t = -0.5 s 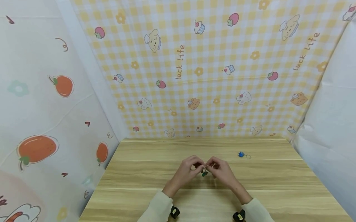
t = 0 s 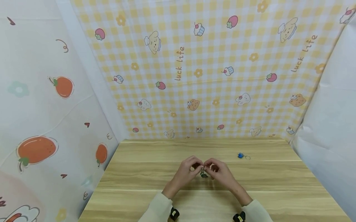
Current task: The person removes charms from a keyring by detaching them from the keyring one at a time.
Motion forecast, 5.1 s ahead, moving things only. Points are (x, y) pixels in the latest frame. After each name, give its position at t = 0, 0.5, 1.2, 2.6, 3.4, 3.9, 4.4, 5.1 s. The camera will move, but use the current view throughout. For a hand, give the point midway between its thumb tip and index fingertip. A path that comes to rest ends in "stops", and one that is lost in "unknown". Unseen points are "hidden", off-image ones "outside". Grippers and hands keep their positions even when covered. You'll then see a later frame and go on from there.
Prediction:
green charm with small ring: (204, 175) (205, 177) (203, 174) (213, 169) (219, 164) (227, 161) (234, 160) (237, 164)
metal keyring with key: (202, 169) (202, 170) (201, 168) (199, 169) (197, 162) (192, 158) (187, 155) (179, 160)
left hand: (202, 168) (203, 168) (201, 166) (200, 166) (196, 160) (190, 156) (185, 153) (175, 158)
right hand: (202, 169) (204, 168) (201, 167) (209, 164) (220, 158) (228, 156) (236, 155) (245, 160)

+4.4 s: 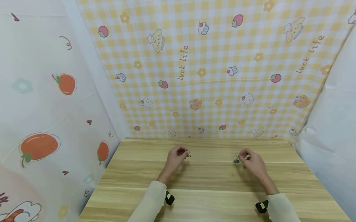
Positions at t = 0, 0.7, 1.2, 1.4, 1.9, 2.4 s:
green charm with small ring: (236, 161) (239, 164) (247, 170) stops
metal keyring with key: (189, 155) (180, 159) (176, 159) stops
left hand: (186, 153) (177, 157) (172, 159) (170, 159) (168, 159) (166, 160)
right hand: (238, 156) (247, 161) (254, 164) (256, 166) stops

